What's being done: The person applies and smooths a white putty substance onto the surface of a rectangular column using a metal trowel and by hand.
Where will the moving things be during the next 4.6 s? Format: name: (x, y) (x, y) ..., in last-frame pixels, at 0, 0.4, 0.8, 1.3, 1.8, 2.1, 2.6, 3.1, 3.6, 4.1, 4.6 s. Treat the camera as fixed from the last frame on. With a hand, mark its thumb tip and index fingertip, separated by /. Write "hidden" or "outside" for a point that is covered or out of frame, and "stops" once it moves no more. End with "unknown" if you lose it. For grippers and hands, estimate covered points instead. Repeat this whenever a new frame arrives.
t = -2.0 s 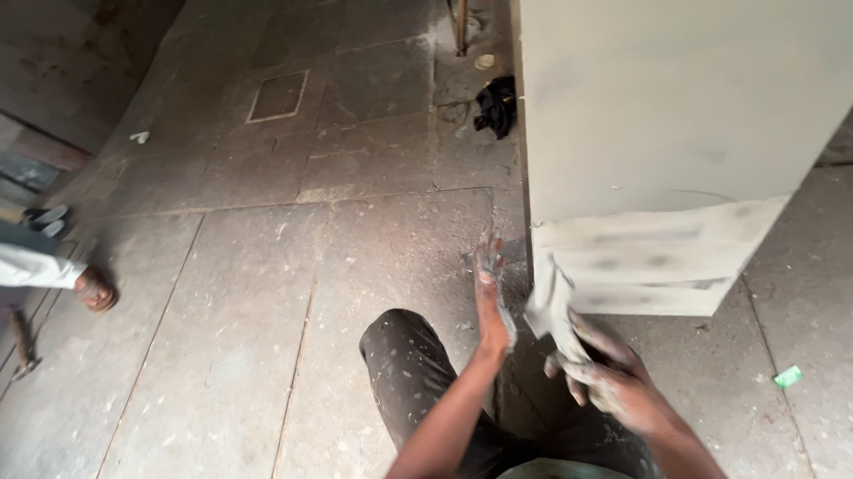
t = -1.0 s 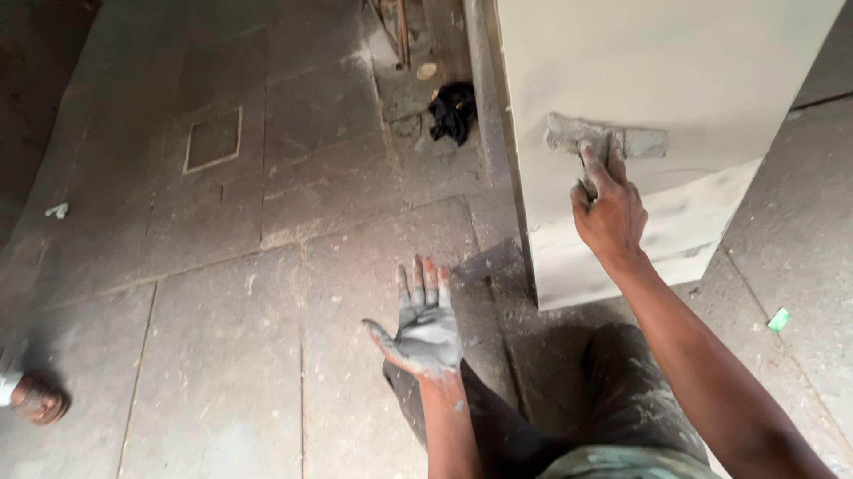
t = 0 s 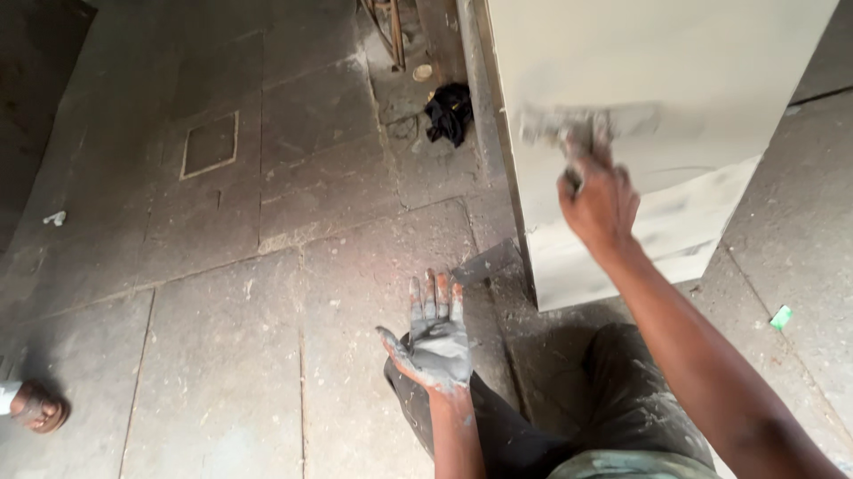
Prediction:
putty-covered metal trowel: (586, 130) (538, 291) (519, 362) outside (646, 34) (589, 75) (540, 263) (534, 194) (554, 44) (760, 62) (553, 339)
left hand: (378, 335)/(416, 282) (452, 313)/(468, 304) (493, 287)/(523, 304) (454, 286)/(466, 282) (486, 299)/(491, 296) (470, 291)/(483, 284) (485, 266)/(471, 197) (360, 301)/(395, 232) (392, 285)/(428, 232) (450, 256)/(479, 215) (480, 243)/(488, 229)
right hand: (572, 181)/(568, 139) (560, 315)/(548, 283) (554, 389)/(537, 359) (671, 76)/outside (667, 96)/(653, 24) (597, 132)/(591, 58) (558, 316)/(537, 263) (602, 217)/(537, 197) (611, 75)/(567, 50) (772, 139)/(755, 73) (607, 359)/(582, 318)

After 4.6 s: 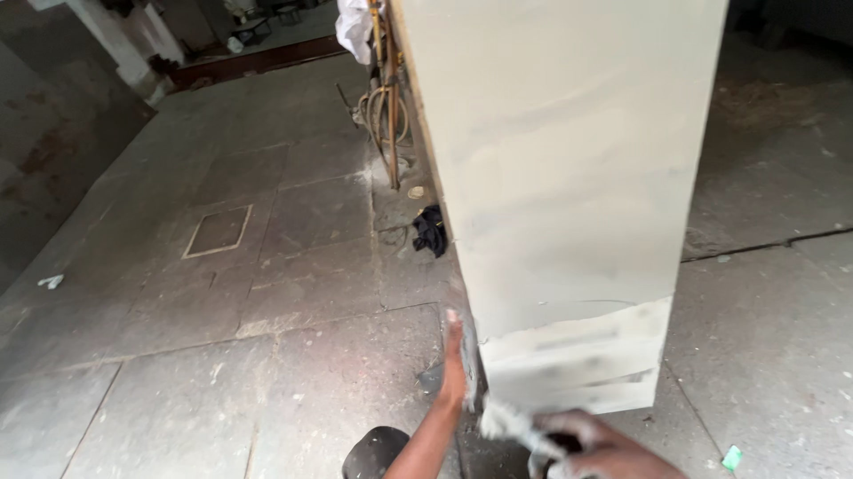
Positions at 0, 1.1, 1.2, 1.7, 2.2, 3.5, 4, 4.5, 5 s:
putty-covered metal trowel: (513, 426) (493, 175) (541, 162) (622, 280) (503, 448) (530, 268) (489, 418) (645, 368) (649, 315)
left hand: (454, 319)/(466, 308) (362, 332)/(412, 289) (362, 337)/(412, 295) (389, 351)/(432, 314) (467, 348)/(489, 345) (326, 354)/(374, 309) (448, 372)/(485, 379) (409, 348)/(440, 346) (327, 378)/(365, 362)
right hand: (561, 454)/(544, 409) (547, 199)/(506, 184) (592, 194)/(546, 180) (634, 320)/(610, 266) (548, 478)/(526, 442) (547, 311)/(529, 259) (514, 464)/(509, 430) (632, 406)/(632, 389) (614, 348)/(660, 318)

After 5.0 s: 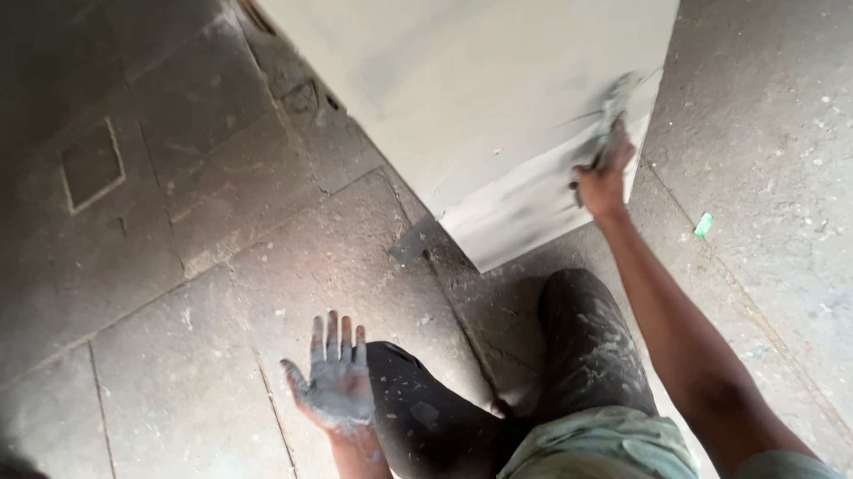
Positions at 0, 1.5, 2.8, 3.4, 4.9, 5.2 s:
putty-covered metal trowel: (609, 122) hidden (667, 103) (524, 342) (306, 128) (488, 312)
left hand: (283, 364)/(319, 317) (256, 391)/(279, 329) (344, 330)/(366, 290) (476, 295)/(503, 275) (326, 350)/(356, 281) (322, 347)/(355, 277)

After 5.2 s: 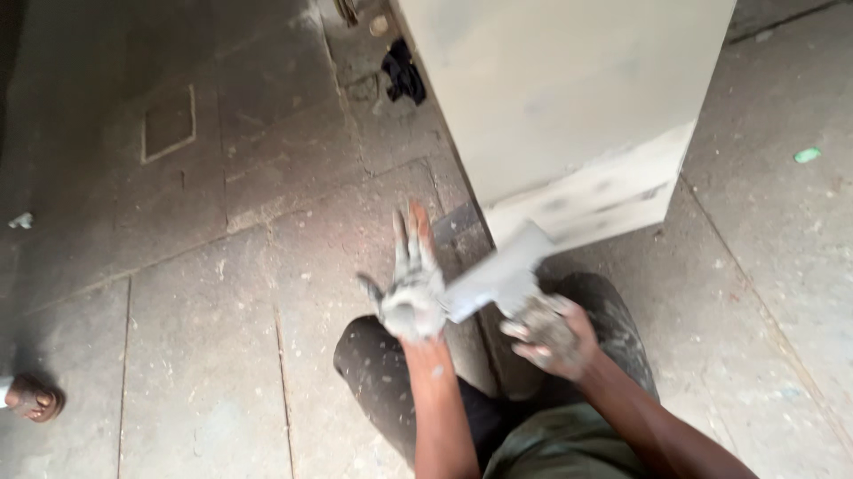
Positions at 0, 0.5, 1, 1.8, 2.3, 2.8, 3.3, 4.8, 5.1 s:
putty-covered metal trowel: (504, 275) (510, 324) (674, 178) (545, 194) (393, 246) (482, 300) (471, 159) (548, 290) (485, 285)
left hand: (344, 268)/(391, 204) (486, 269)/(504, 288) (417, 245)/(444, 249) (366, 264)/(394, 244) (343, 274)/(345, 250) (362, 273)/(396, 235) (363, 263)/(391, 232) (492, 264)/(470, 209) (456, 270)/(454, 211)
right hand: (544, 297)/(530, 295) (547, 362)/(526, 331) (659, 210)/(664, 195) (507, 222)/(556, 197) (412, 276)/(406, 258) (502, 329)/(488, 296) (513, 182)/(480, 171) (584, 351)/(559, 303) (509, 341)/(497, 300)

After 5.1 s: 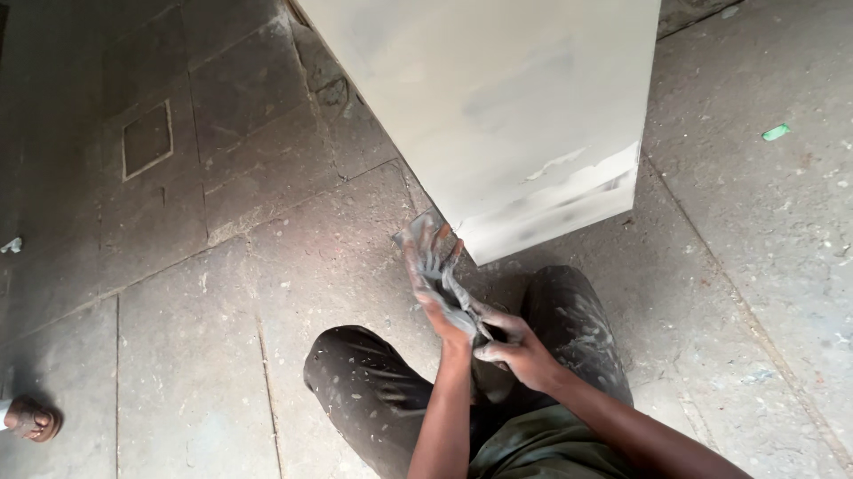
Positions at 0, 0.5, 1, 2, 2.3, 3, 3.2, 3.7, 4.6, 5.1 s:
putty-covered metal trowel: (457, 295) (530, 290) (581, 262) (548, 206) (494, 228) (418, 308) (470, 312) (470, 203) (611, 261) (560, 330)
left hand: (404, 298)/(403, 231) (480, 270)/(493, 256) (405, 272)/(427, 264) (352, 288)/(385, 265) (336, 301)/(366, 270) (339, 300)/(355, 251) (331, 310)/(366, 258) (340, 300)/(370, 262) (458, 278)/(464, 269) (485, 268)/(466, 255)
right hand: (485, 350)/(471, 308) (551, 319)/(535, 300) (585, 295)/(575, 287) (520, 237)/(560, 206) (459, 248)/(493, 229) (443, 340)/(433, 309) (497, 345)/(466, 306) (515, 221)/(489, 208) (639, 296)/(626, 260) (599, 370)/(560, 333)

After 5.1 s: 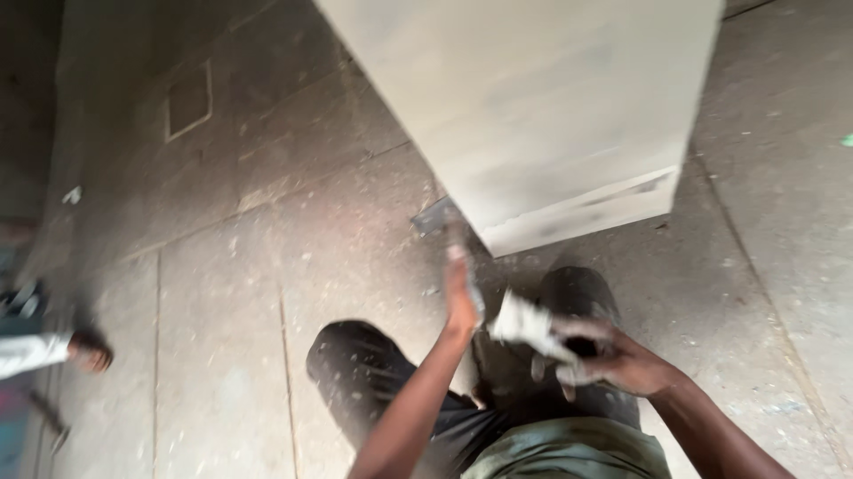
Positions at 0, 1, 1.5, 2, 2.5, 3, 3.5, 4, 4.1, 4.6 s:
putty-covered metal trowel: (530, 327) (716, 86) (661, 165) (529, 200) (410, 315) (423, 287) (533, 276) (635, 149) (590, 155) (374, 249)
left hand: (462, 254)/(453, 236) (341, 245)/(411, 203) (282, 287)/(339, 248) (243, 364)/(303, 313) (361, 304)/(398, 304) (357, 296)/(361, 227) (279, 270)/(338, 205) (171, 407)/(216, 323) (170, 403)/(217, 323) (208, 263)/(264, 235)
right hand: (561, 373)/(532, 330) (698, 127)/(702, 101) (653, 190)/(658, 176) (515, 228)/(525, 205) (440, 348)/(435, 318) (442, 350)/(434, 294) (537, 308)/(530, 293) (624, 180)/(630, 162) (576, 186)/(584, 165) (378, 280)/(383, 250)

